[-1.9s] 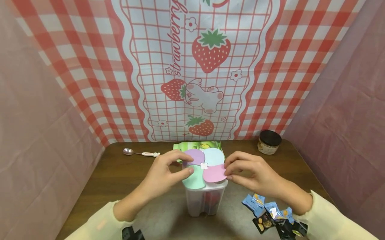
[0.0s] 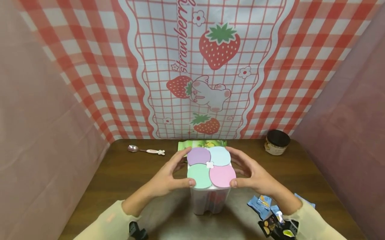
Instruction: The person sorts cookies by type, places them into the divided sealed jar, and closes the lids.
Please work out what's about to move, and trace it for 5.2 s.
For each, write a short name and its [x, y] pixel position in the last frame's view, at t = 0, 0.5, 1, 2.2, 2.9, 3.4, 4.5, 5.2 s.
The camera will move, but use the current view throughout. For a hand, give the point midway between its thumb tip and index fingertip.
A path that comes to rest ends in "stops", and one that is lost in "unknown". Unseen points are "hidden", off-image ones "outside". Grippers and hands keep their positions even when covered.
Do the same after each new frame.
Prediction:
left hand: [193, 163] [185, 157] [184, 161] [175, 183] [176, 195] [176, 171] [176, 171] [178, 191]
right hand: [227, 163] [236, 170] [234, 194] [236, 176] [233, 162] [243, 185] [241, 192] [235, 169]

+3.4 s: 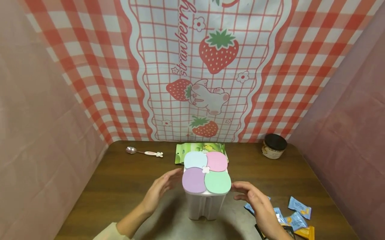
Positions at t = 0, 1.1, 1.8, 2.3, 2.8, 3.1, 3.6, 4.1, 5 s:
left hand: [174, 172] [175, 172] [176, 192] [184, 171] [192, 167] [193, 168] [194, 169] [193, 168] [197, 159]
right hand: [240, 187] [238, 193] [233, 171] [234, 174] [227, 185] [226, 184] [227, 180] [226, 166] [221, 158]

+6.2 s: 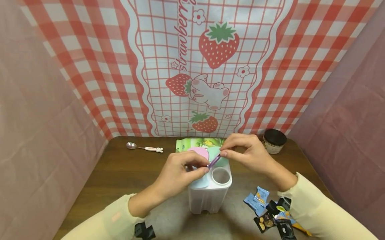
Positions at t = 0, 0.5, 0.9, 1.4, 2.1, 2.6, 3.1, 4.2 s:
light blue cookie packet: [261, 195] [261, 195] [261, 195] [261, 195] [261, 194] [260, 191] [260, 186] [230, 166]
right hand: [222, 152] [249, 161] [258, 180] [262, 186] [259, 190] [259, 187] [260, 180] [241, 161]

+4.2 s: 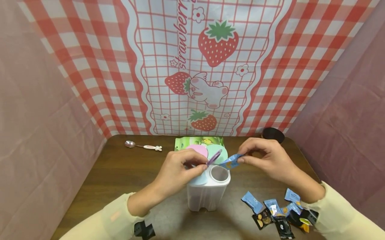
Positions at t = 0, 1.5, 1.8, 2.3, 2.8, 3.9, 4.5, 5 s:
light blue cookie packet: [231, 161] [220, 175] [219, 175] hidden hidden hidden hidden hidden
right hand: [240, 158] [221, 171] [217, 176] [227, 175] [263, 171] [294, 193] [290, 195] [290, 192]

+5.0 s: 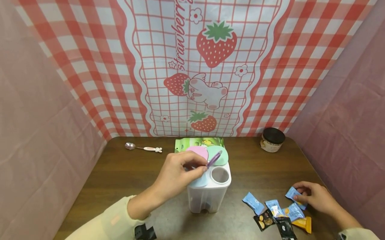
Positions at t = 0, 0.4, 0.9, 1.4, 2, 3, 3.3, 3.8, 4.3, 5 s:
light blue cookie packet: [296, 197] [293, 190] [275, 169] [254, 155] [225, 165] [220, 173] [219, 175] hidden hidden hidden
right hand: [292, 192] [290, 185] [275, 166] [259, 154] [233, 164] [223, 172] [224, 175] [226, 179] [241, 172] [248, 192]

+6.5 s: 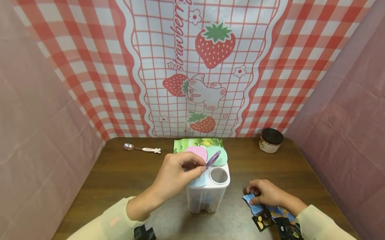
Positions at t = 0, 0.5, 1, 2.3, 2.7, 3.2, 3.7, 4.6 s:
light blue cookie packet: [253, 203] [251, 195] [247, 173] [218, 171] [216, 175] hidden hidden hidden
right hand: [248, 198] [248, 191] [250, 170] [220, 169] [221, 177] [232, 173] [268, 173] [295, 200]

